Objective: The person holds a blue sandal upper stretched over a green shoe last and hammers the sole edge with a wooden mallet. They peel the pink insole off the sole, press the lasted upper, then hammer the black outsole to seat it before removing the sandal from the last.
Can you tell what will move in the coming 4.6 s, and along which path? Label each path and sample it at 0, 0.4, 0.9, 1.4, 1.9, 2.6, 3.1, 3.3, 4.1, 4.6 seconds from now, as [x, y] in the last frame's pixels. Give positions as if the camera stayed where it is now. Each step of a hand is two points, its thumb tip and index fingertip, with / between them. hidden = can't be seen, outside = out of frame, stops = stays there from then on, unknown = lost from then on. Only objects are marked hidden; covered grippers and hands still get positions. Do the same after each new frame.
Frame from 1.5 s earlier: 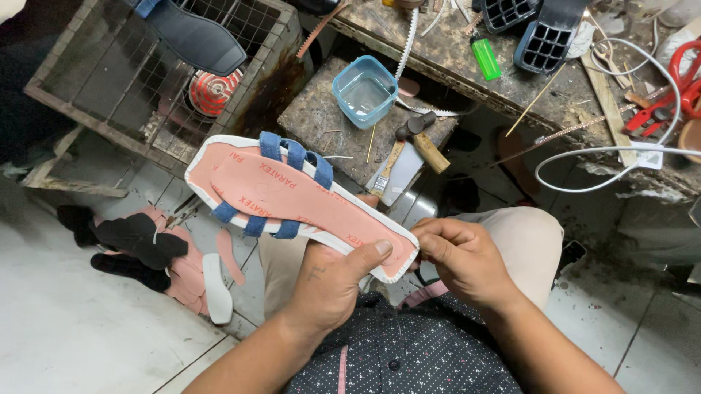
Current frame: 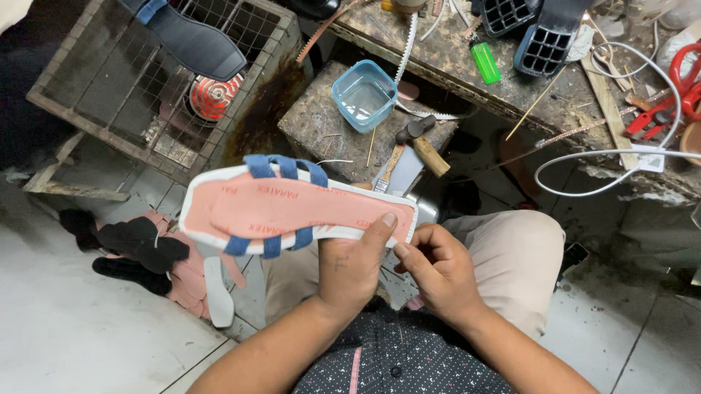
sandal upper with blue straps and pink, white-edged insole: [298, 208] [335, 195] [392, 223] [394, 253] [406, 249] [423, 228] [410, 238] [397, 255] [397, 252] [387, 258]
black outsole with blue heel: [186, 39] [186, 39] [186, 39] [186, 39] [186, 39] [186, 39] [186, 39] [186, 39] [178, 18] [300, 211]
left hand: [389, 221]/[382, 201] [382, 234]/[390, 234] [376, 274]/[384, 253] [364, 298]/[380, 285] [373, 294]/[381, 273] [348, 209]/[365, 209] [341, 229]/[346, 234] [311, 219]/[313, 219] [184, 16]/outside [285, 179]/[296, 149]
right hand: [402, 249]/[405, 246] [396, 251]/[397, 244] [444, 228]/[432, 208] [450, 216]/[437, 218] [445, 221]/[447, 198] [441, 245]/[435, 197] [413, 247]/[401, 208] [396, 264]/[382, 213] [447, 229]/[446, 206] [405, 263]/[415, 202]

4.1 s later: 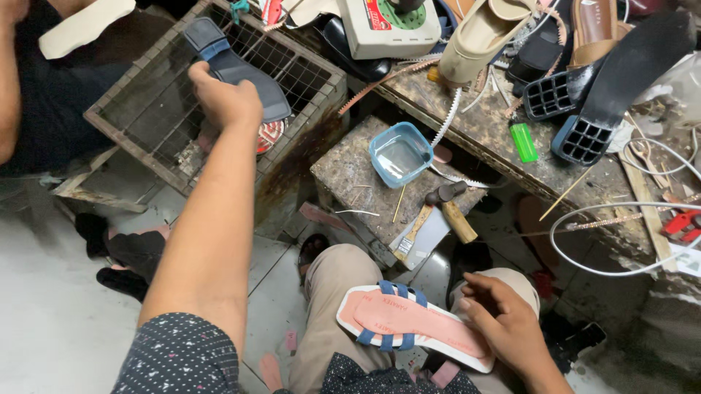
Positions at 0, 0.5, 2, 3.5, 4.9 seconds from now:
sandal upper with blue straps and pink, white-edged insole: [414, 323] [421, 358] [483, 363] [506, 343] [476, 341]
black outsole with blue heel: [239, 74] [361, 337] outside outside outside
left hand: [241, 69]/[194, 50] [329, 263]/[343, 232] [456, 326]/[461, 299] [488, 377]/[497, 312] [441, 342]/[454, 311]
right hand: [470, 308]/[471, 281] [438, 363]/[461, 305] outside [518, 382]/[506, 348] outside

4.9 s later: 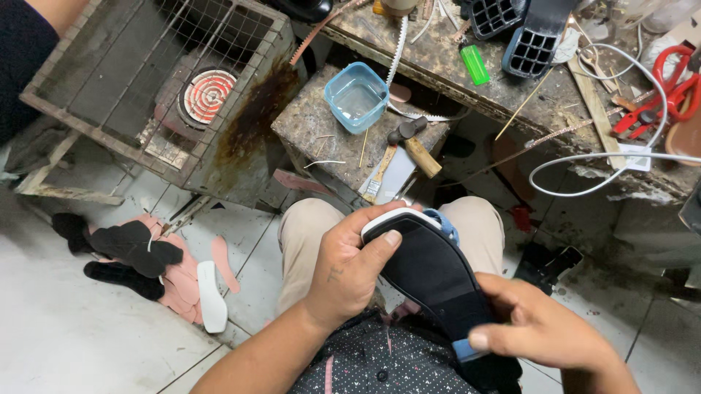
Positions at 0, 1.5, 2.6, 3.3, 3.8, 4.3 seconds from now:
sandal upper with blue straps and pink, white-edged insole: [422, 222] [448, 251] [409, 256] [407, 254] [402, 259] [408, 267]
black outsole with blue heel: [436, 287] [523, 296] [443, 269] [440, 266] [431, 275] [426, 293]
left hand: [393, 233]/[405, 207] [420, 216]/[421, 196] [421, 304]/[426, 214] [412, 304]/[424, 213] [404, 310]/[419, 222] [409, 322]/[419, 243]
right hand: [476, 337]/[450, 291] [571, 309]/[534, 232] [437, 315]/[445, 230] [432, 312]/[443, 227] [420, 323]/[440, 238] [417, 345]/[435, 260]

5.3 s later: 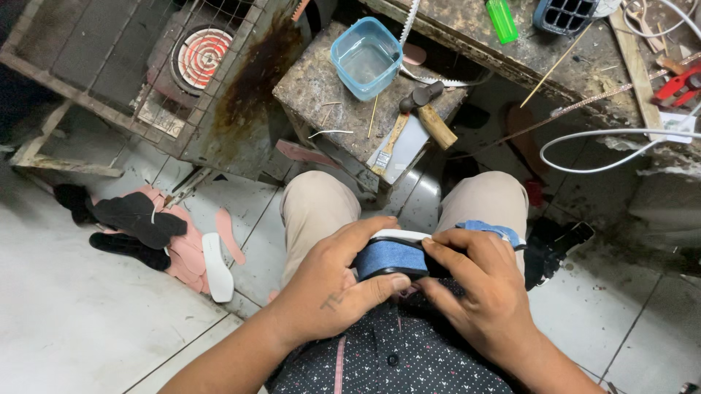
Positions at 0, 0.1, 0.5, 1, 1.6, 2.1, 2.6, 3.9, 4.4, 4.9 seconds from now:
sandal upper with blue straps and pink, white-edged insole: [422, 236] [421, 236] [385, 140] [335, 154] [331, 161] [344, 141] [358, 141] [388, 192] [379, 188] [384, 192]
black outsole with blue heel: [407, 259] [407, 259] [353, 144] [329, 175] [328, 184] [375, 138] [393, 138] [391, 218] [383, 220] [384, 220]
left hand: [401, 286]/[391, 225] [397, 282]/[390, 227] [345, 221]/[366, 213] [363, 254]/[367, 216] [378, 238]/[372, 220] [404, 253]/[374, 194] [398, 240]/[390, 213] [378, 210]/[367, 193] [377, 205]/[368, 191] [377, 204]/[376, 189]
right hand: [426, 284]/[431, 243] [423, 284]/[429, 243] [408, 283]/[414, 218] [380, 275]/[398, 200] [378, 270]/[400, 202] [414, 236]/[388, 212] [409, 247]/[394, 215] [408, 210]/[417, 201] [390, 210]/[393, 192] [391, 206]/[398, 192]

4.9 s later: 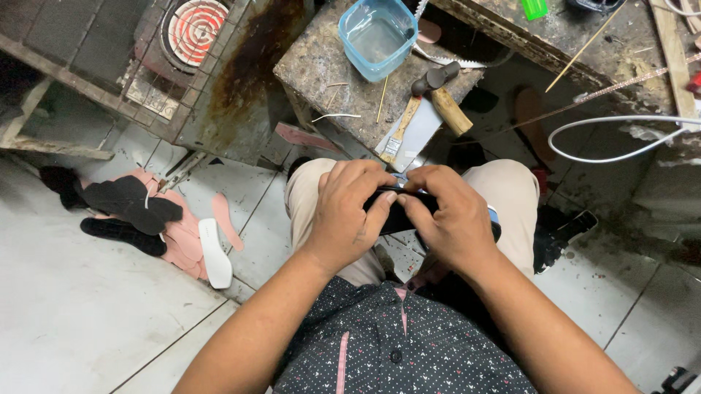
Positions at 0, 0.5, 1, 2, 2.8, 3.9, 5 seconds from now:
sandal upper with blue straps and pink, white-edged insole: [399, 185] [385, 182] [372, 188] [399, 196] [391, 206] [370, 218] [429, 147]
black outsole with blue heel: [399, 214] [386, 216] [374, 219] [399, 220] [397, 226] [382, 232] [429, 205]
left hand: [392, 198]/[391, 181] [367, 204]/[355, 182] [362, 198]/[368, 180] [386, 221]/[382, 192] [386, 232]/[382, 205] [363, 236]/[361, 212] [394, 272]/[345, 179]
right hand: [405, 199]/[413, 185] [392, 207]/[395, 188] [379, 203]/[382, 191] [410, 226]/[423, 199] [402, 238]/[404, 205] [379, 236]/[384, 221] [468, 202]/[473, 181]

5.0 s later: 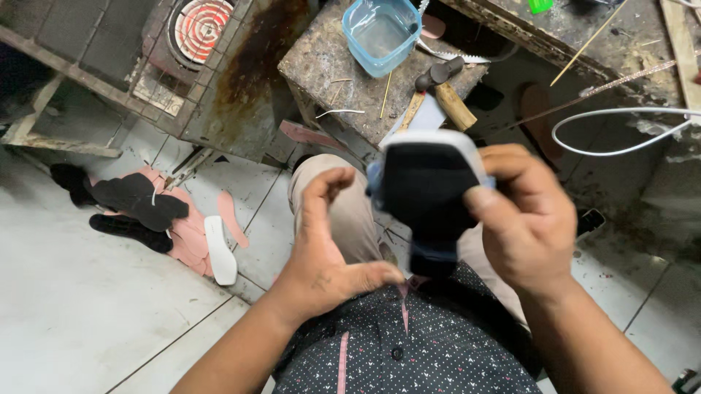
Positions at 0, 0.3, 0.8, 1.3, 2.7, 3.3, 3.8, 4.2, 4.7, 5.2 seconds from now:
sandal upper with blue straps and pink, white-edged insole: [429, 142] [418, 187] [401, 199] [410, 200] [439, 189] [450, 193] [462, 200] [461, 221] [456, 218] [444, 222]
black outsole with blue heel: [429, 202] [423, 213] [396, 223] [406, 228] [435, 221] [441, 222] [462, 226] [450, 232] [446, 233] [433, 238]
left hand: [393, 270]/[343, 176] [371, 261]/[350, 189] [372, 231]/[371, 207] [398, 217]/[387, 216] [431, 207]/[436, 183] [434, 214]/[450, 187] [469, 212]/[465, 194] [468, 237]/[469, 214] [452, 244]/[455, 215] [447, 244]/[443, 222]
right hand: [470, 199]/[475, 177] [497, 201]/[523, 152] [414, 223]/[420, 195] [416, 220]/[425, 209] [449, 207]/[454, 194] [463, 215]/[481, 186] [481, 216]/[491, 204] [483, 245]/[489, 217] [484, 240]/[486, 218] [461, 246]/[466, 224]

